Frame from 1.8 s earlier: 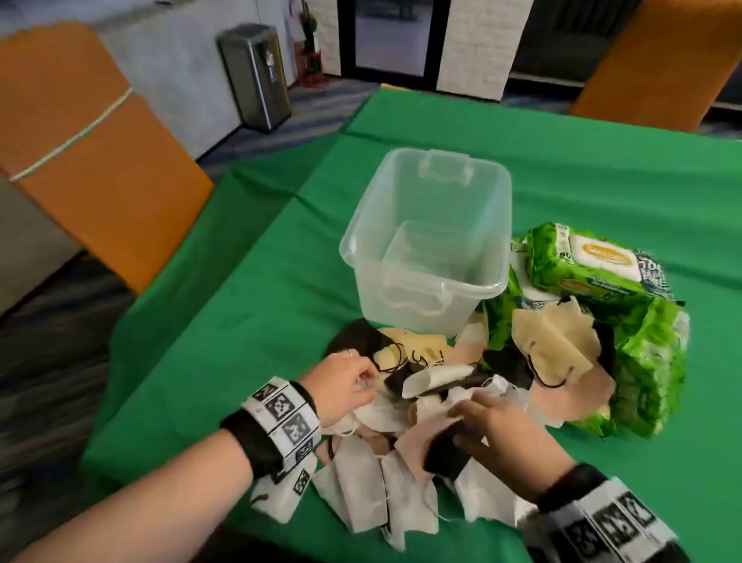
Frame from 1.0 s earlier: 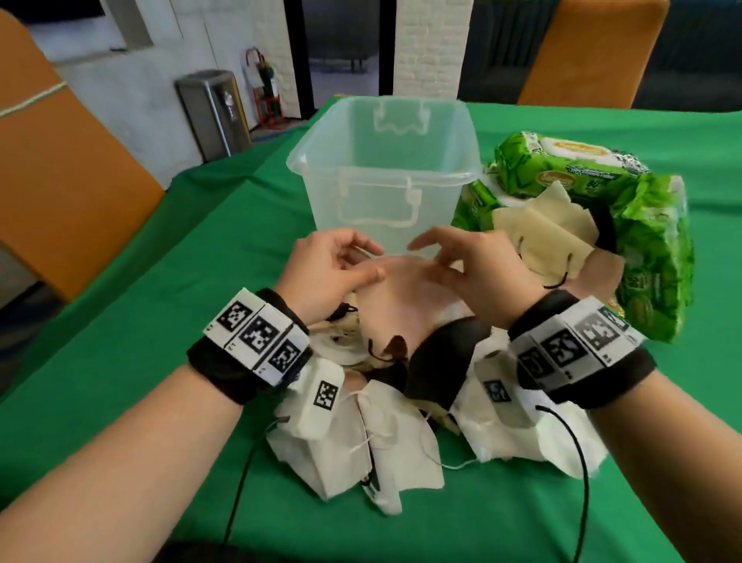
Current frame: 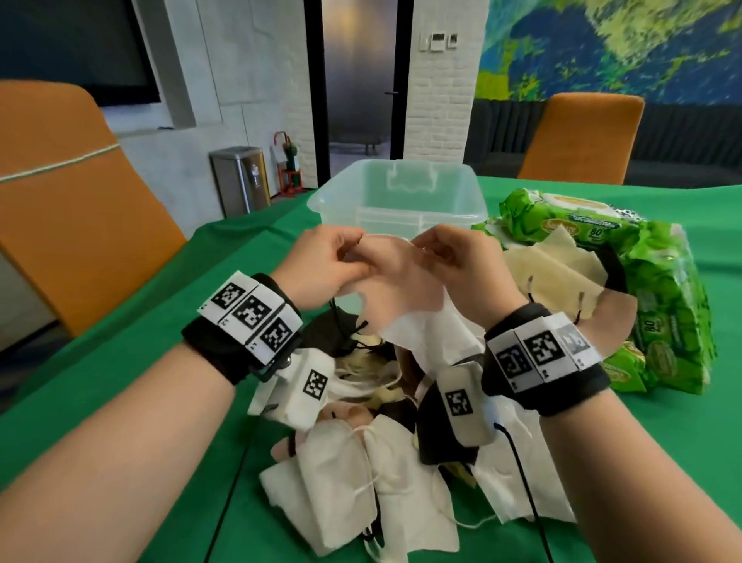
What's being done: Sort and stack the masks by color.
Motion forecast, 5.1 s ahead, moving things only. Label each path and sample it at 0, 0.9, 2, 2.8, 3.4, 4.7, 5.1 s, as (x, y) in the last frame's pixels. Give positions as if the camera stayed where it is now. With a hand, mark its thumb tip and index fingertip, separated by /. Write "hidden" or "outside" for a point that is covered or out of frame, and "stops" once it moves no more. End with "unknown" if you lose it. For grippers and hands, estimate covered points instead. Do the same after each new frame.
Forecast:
pink mask with black ear loops: (394, 282) (404, 256) (391, 266) (349, 291) (340, 297) (202, 397) (178, 359)
white folded mask: (427, 331) (446, 273) (384, 217) (346, 241) (303, 262) (191, 312) (126, 319)
left hand: (374, 272)/(369, 268) (402, 224)/(412, 211) (397, 247)/(391, 195) (354, 283)/(352, 246) (293, 252)/(287, 231) (198, 343)/(180, 358) (159, 339)/(113, 304)
right hand: (416, 256)/(409, 253) (416, 225)/(417, 211) (411, 241)/(418, 233) (366, 259)/(361, 253) (374, 258)/(354, 259) (245, 326)/(247, 334) (220, 295)/(221, 298)

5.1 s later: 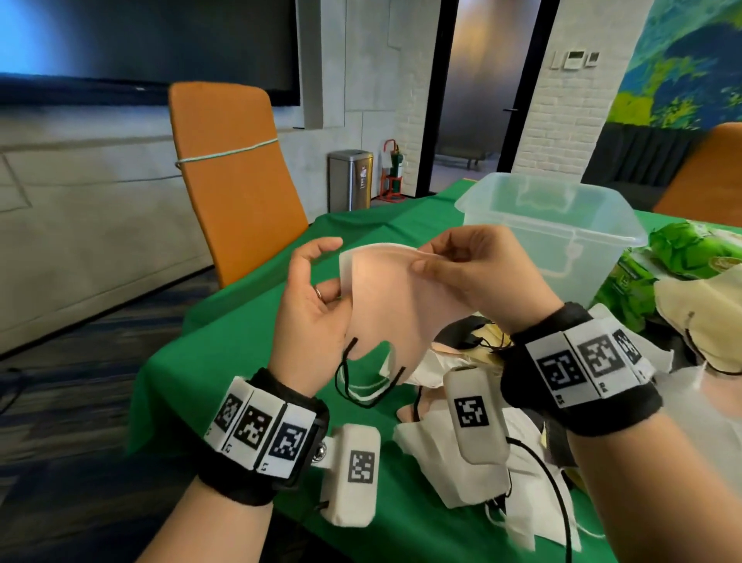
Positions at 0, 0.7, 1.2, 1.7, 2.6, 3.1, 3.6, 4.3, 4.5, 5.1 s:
pink mask with black ear loops: (394, 302) (339, 324) (363, 344) (382, 335) (429, 248) (426, 261) (415, 294) (377, 293) (392, 289) (432, 279)
white mask with white ear loops: (446, 464) (446, 464) (446, 464) (438, 400) (449, 310) (438, 333) (477, 334) (431, 327) (447, 338) (454, 333)
left hand: (356, 289)/(344, 253) (331, 313)/(326, 302) (339, 330)/(348, 313) (351, 328)/(367, 311) (448, 302)/(438, 280) (423, 296)/(420, 272) (377, 264)/(414, 258) (406, 312)/(380, 247) (442, 339)/(463, 317) (430, 332)/(451, 305)
right hand: (410, 263)/(417, 265) (339, 301)/(351, 266) (430, 378)/(430, 358) (455, 415)/(451, 388) (472, 284)/(476, 258) (495, 309)/(447, 294) (475, 273)/(447, 271) (430, 304)/(428, 257) (438, 310)/(446, 274) (586, 399)/(602, 312)

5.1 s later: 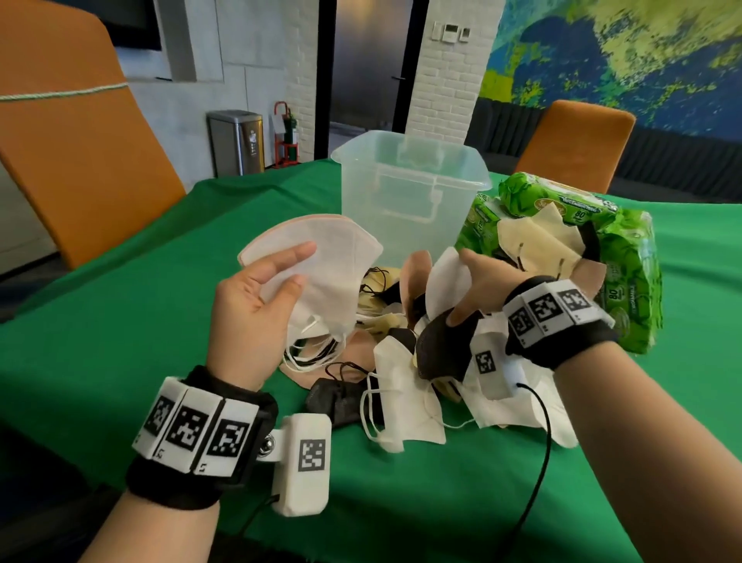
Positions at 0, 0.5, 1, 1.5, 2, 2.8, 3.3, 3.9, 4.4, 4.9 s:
white mask with white ear loops: (322, 273) (310, 269) (279, 224) (270, 215) (257, 222) (222, 231) (214, 227) (213, 232) (200, 232) hidden
white folded mask: (446, 282) (427, 286) (414, 168) (371, 195) (354, 202) (404, 167) (315, 266) (319, 292) (335, 282) (335, 300)
black folded mask: (444, 346) (442, 344) (393, 256) (357, 292) (342, 291) (322, 270) (317, 208) (318, 224) (324, 216) (323, 247)
dark gray-black folded mask: hidden hidden (356, 180) (319, 193) (305, 195) (279, 194) (267, 184) (270, 189) (257, 188) (298, 196)
left hand: (301, 276)/(315, 243) (290, 274)/(302, 244) (279, 229)/(279, 196) (359, 264)/(333, 225) (330, 273)/(307, 210) (296, 257)/(306, 238) (303, 251)/(296, 220) (305, 263)/(296, 229) (275, 246)/(281, 223) (320, 260)/(287, 195)
right hand: (449, 324)/(461, 250) (441, 304)/(438, 278) (401, 203)/(406, 167) (362, 235)/(365, 191) (364, 181)/(375, 184) (405, 152)/(423, 163) (293, 301)/(292, 301) (320, 256)/(346, 247) (340, 252)/(348, 228) (318, 261)/(321, 247)

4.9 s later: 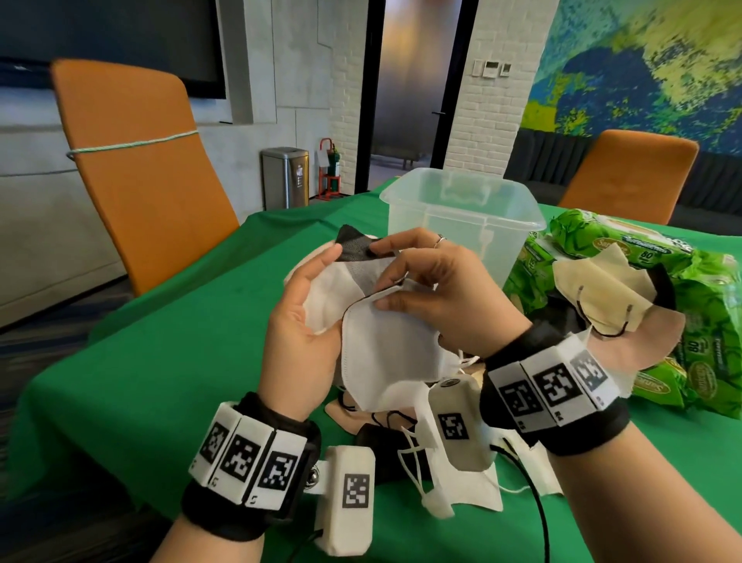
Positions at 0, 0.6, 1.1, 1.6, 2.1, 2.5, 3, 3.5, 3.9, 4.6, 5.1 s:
white folded mask: (388, 348) (387, 360) (384, 371) (409, 358) (384, 367) (407, 366) (409, 360) (374, 371) (365, 379) (355, 406) (352, 398)
black folded mask: (377, 293) (369, 313) (361, 334) (381, 320) hidden hidden hidden hidden hidden hidden hidden
dark gray-black folded mask: (355, 244) (364, 255) (362, 257) (366, 255) (366, 248) (364, 258) (362, 256) (374, 257) (367, 272) (366, 304) (369, 298)
left hand: (373, 305)/(345, 243) (342, 314)/(360, 272) (365, 319)/(357, 270) (355, 316)/(349, 258) (363, 322)/(364, 263) (340, 321)/(340, 257) (337, 321)/(340, 255) (352, 319)/(360, 262) (343, 316)/(359, 273) (348, 353)/(353, 309) (339, 347)/(343, 308)
right hand: (371, 306)/(377, 295) (376, 317)/(379, 305) (383, 326)/(390, 313) (412, 307)/(403, 299) (366, 337)/(363, 286) (403, 324)/(407, 311) (411, 312)/(412, 299) (354, 333)/(356, 304) (346, 330)/(358, 290) (372, 341)/(358, 341) (414, 322)/(423, 339)

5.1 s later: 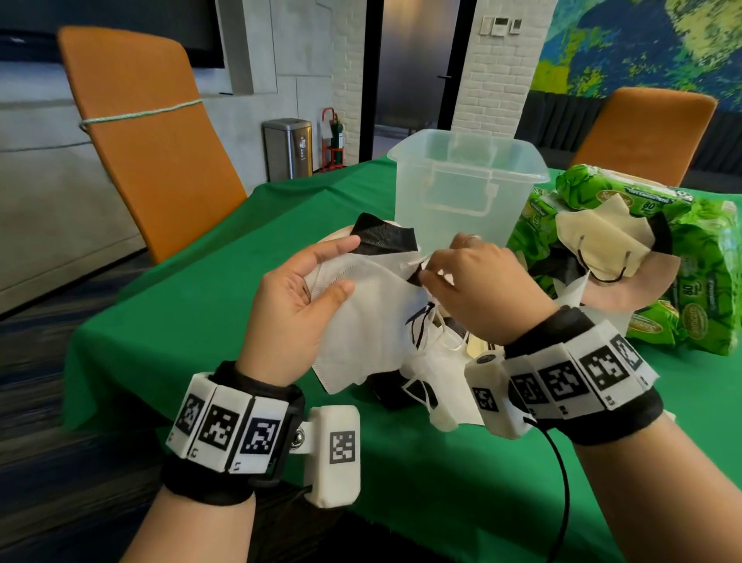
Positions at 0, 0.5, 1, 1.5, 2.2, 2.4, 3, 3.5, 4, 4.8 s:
white mask with white ear loops: hidden hidden (301, 278) (319, 316) (319, 285) (320, 287) (331, 286) (325, 285) (329, 256) (341, 238)
white folded mask: (369, 325) (363, 330) (429, 217) (365, 282) (384, 306) (393, 317) (397, 313) (394, 314) (398, 273) hidden
dark gray-black folded mask: (383, 236) (367, 235) (354, 277) (334, 241) (360, 243) (362, 252) (354, 284) (353, 274) (373, 232) (372, 302)
left hand: (356, 283)/(359, 244) (355, 282)/(364, 244) (328, 283)/(327, 242) (360, 260)/(355, 255) (364, 291)/(364, 258) (374, 287)/(363, 255) (373, 292)/(367, 255) (364, 287)/(364, 260) (350, 273)/(345, 236) (352, 275)/(362, 244)
right hand: (423, 263)/(431, 279) (355, 297)/(368, 271) (459, 198)/(478, 205) (402, 320)/(379, 319) (387, 259)/(404, 248) (387, 266)/(402, 260) (368, 266)/(377, 239) (365, 274)/(363, 243) (409, 234)/(432, 241) (370, 267)/(365, 235)

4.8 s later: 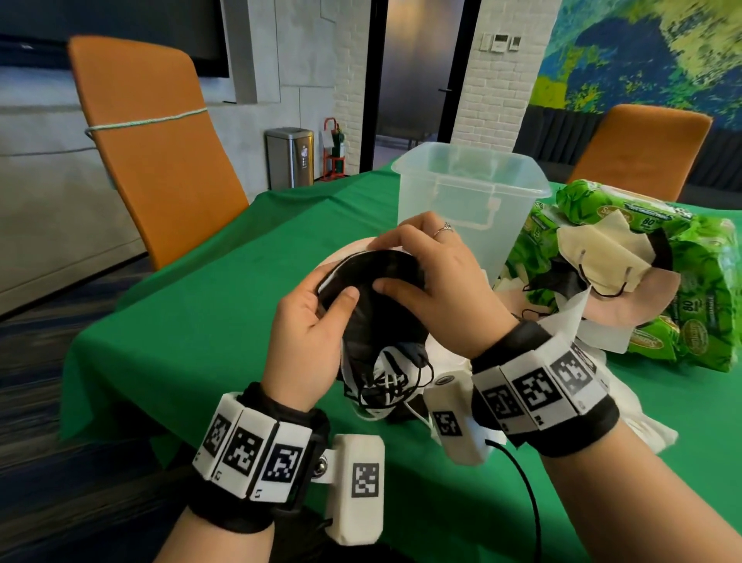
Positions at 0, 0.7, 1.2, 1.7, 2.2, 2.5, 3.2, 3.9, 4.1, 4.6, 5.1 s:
white mask with white ear loops: (348, 250) (378, 236) (395, 240) (386, 248) (391, 250) (353, 272) hidden hidden hidden hidden hidden
dark gray-black folded mask: (377, 313) (374, 301) (376, 302) (374, 311) (391, 312) (456, 261) (362, 283) (372, 265) (375, 262) (403, 259) (431, 262)
left hand: (357, 286)/(368, 257) (350, 277)/(348, 244) (349, 279)/(301, 211) (359, 283)/(335, 229) (364, 297)/(361, 266) (361, 291)/(347, 248) (375, 306)/(375, 269) (371, 295)/(375, 247) (368, 298)/(372, 246) (374, 288)/(374, 245) (374, 297)/(369, 266)
right hand: (375, 278)/(370, 247) (364, 291)/(383, 240) (397, 277)/(427, 243) (390, 299)/(419, 286) (411, 293)/(434, 283) (467, 242)/(491, 250) (369, 296)/(370, 260) (378, 275)/(402, 270) (388, 299)/(401, 252) (378, 290)/(401, 263) (393, 277)/(385, 252)

